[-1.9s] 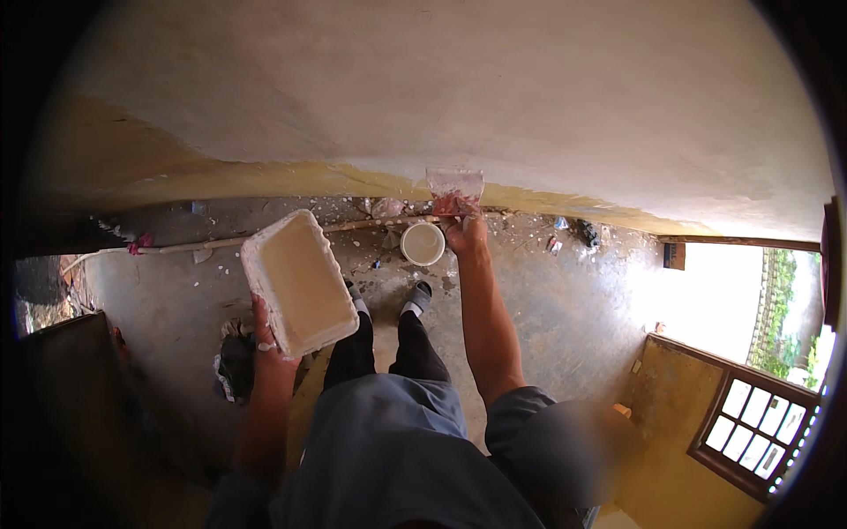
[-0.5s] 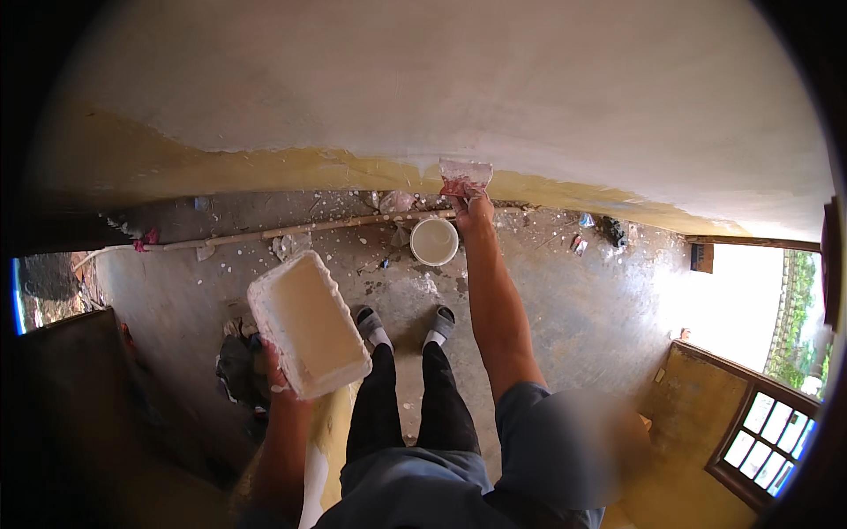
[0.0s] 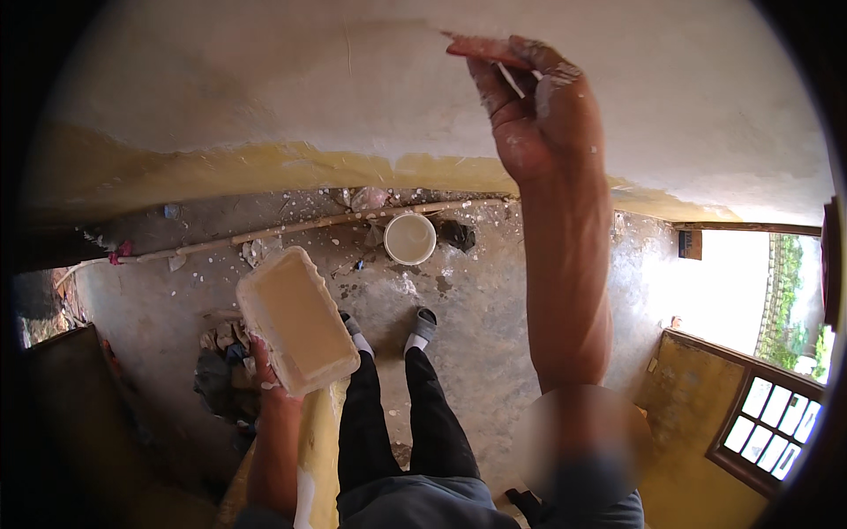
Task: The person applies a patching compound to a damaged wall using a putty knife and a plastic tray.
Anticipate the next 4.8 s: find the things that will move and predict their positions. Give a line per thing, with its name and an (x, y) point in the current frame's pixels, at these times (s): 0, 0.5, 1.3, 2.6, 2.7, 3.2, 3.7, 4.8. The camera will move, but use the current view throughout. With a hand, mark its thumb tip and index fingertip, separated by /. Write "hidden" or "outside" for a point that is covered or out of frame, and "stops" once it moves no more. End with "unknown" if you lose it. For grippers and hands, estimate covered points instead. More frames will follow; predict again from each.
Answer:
red putty knife: (482, 48) (451, 151) (416, 169) outside hidden (310, 135) (595, 126) (477, 137)
left hand: (249, 341)/(273, 312) (262, 328)/(286, 303) (264, 336)/(291, 306) (245, 336)/(275, 308) (240, 336)/(272, 307) (253, 344)/(281, 313) stops
right hand: (523, 44)/(497, 38) (450, 153)/(448, 150) (417, 170)/(413, 170) outside unknown

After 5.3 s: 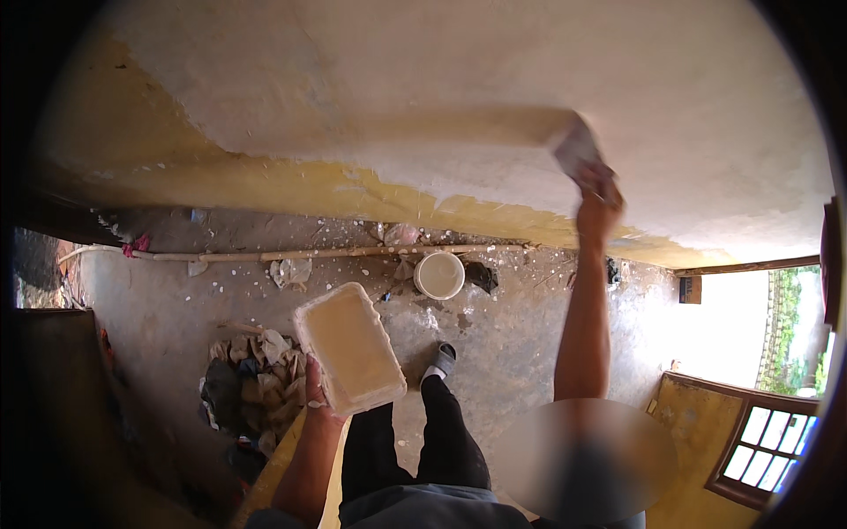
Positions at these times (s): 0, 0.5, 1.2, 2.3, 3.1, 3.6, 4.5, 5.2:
white plastic tray: (348, 348) (349, 346) (359, 348) (348, 354) (344, 348) (357, 344) (497, 313) (513, 291)
red putty knife: (578, 151) (586, 127) (672, 190) (409, 202) (381, 107) (457, 138) (564, 326) (579, 284)
left hand: (306, 359)/(334, 335) (305, 356)/(330, 333) (318, 357)/(340, 337) (313, 360)/(333, 337) (307, 359)/(327, 335) (316, 355)/(339, 330) (467, 301)/(484, 285) (477, 281)/(488, 261)
right hand: (590, 181)/(584, 162) (601, 155)/(600, 136) (684, 209)/(683, 198) (415, 200)/(416, 199) (417, 133)/(414, 141) (476, 160)/(475, 151) (599, 327)/(592, 319) (595, 308)/(603, 299)

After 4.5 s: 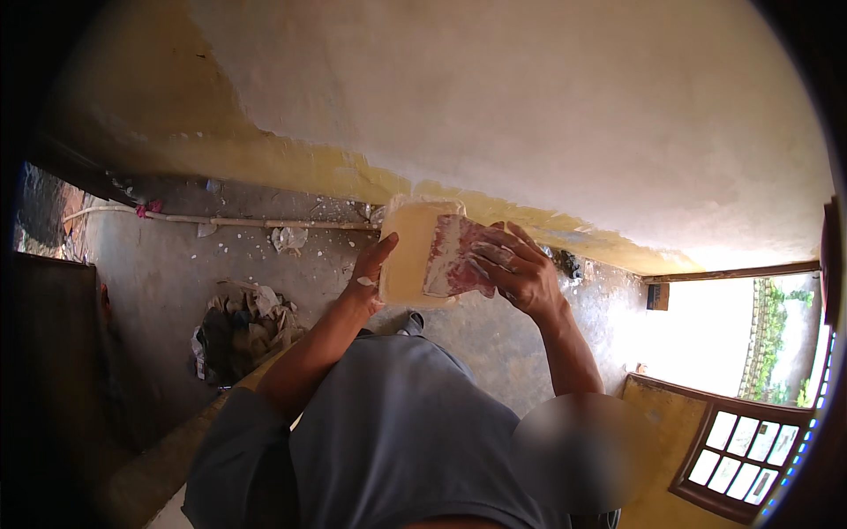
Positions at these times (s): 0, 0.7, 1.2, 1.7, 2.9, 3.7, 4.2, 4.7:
white plastic tray: (420, 253) (433, 237) (365, 248) (337, 276) (357, 283) (343, 285) (348, 284) (374, 284)
red putty knife: (458, 257) (480, 232) (477, 179) (483, 175) (489, 143) (412, 170) (447, 183) (561, 241)
left hand: (393, 236)/(415, 233) (399, 220)/(419, 216) (330, 244)/(347, 233) (301, 270)/(320, 261) (322, 277)/(343, 271) (313, 282)/(331, 272) (320, 282)/(337, 270) (343, 277)/(361, 274)
right hand: (491, 263)/(480, 253) (499, 255)/(501, 246) (480, 197)/(476, 182) (500, 183)/(490, 168) (502, 148)/(500, 142) (426, 184)/(427, 184) (467, 192)/(467, 189) (568, 253)/(569, 247)

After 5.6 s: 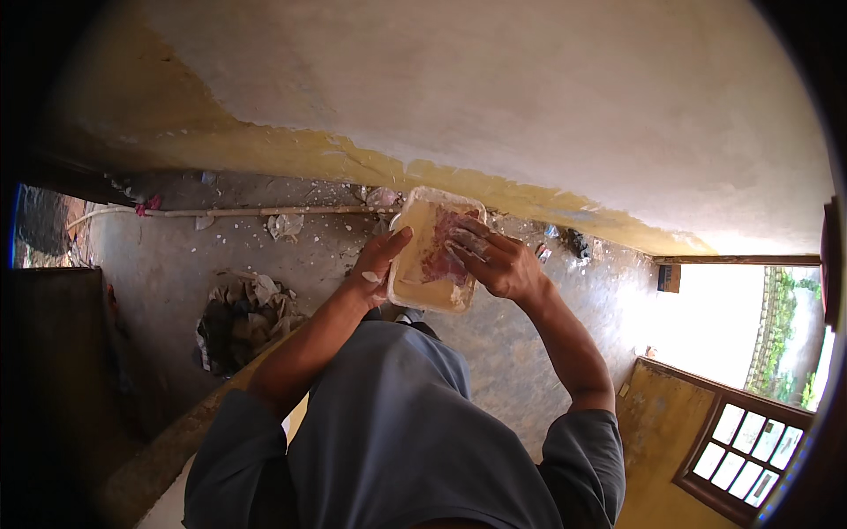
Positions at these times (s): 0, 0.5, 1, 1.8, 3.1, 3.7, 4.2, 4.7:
white plastic tray: (437, 250) (435, 226) (383, 223) hidden (371, 253) (379, 253) (385, 254) (390, 256)
red putty knife: (447, 245) (475, 224) (514, 185) (553, 164) (597, 123) (565, 124) (529, 122) (504, 130)
left hand: (408, 229)/(429, 233) (400, 204)/(424, 207) (348, 216)/(364, 205) unknown
right hand: (471, 259)/(455, 245) (501, 253)/(504, 232) (519, 207)/(523, 192) (558, 172)/(559, 166) (598, 135)/(598, 133) (573, 138)/(570, 133) (543, 132)/(540, 132) (523, 134)/(521, 134)

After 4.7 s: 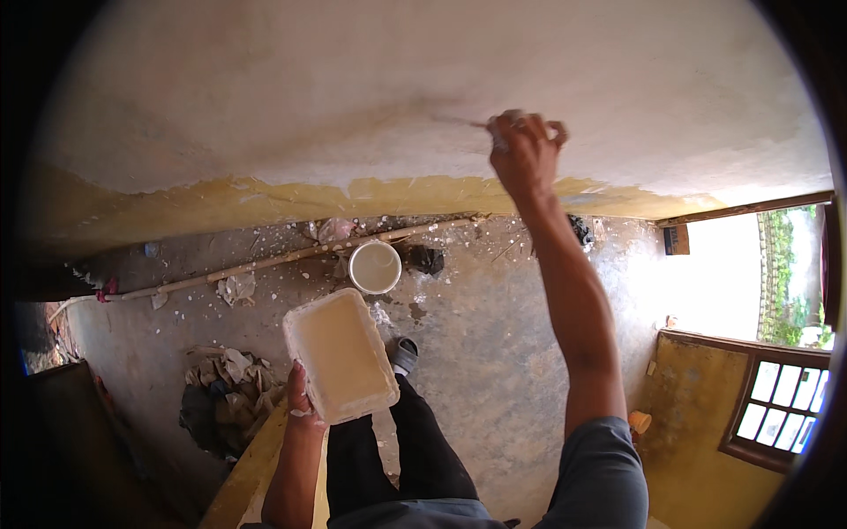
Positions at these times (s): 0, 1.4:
red putty knife: (471, 123) (618, 122)
right hand: (504, 124)/(501, 126) (647, 140)/(641, 135)

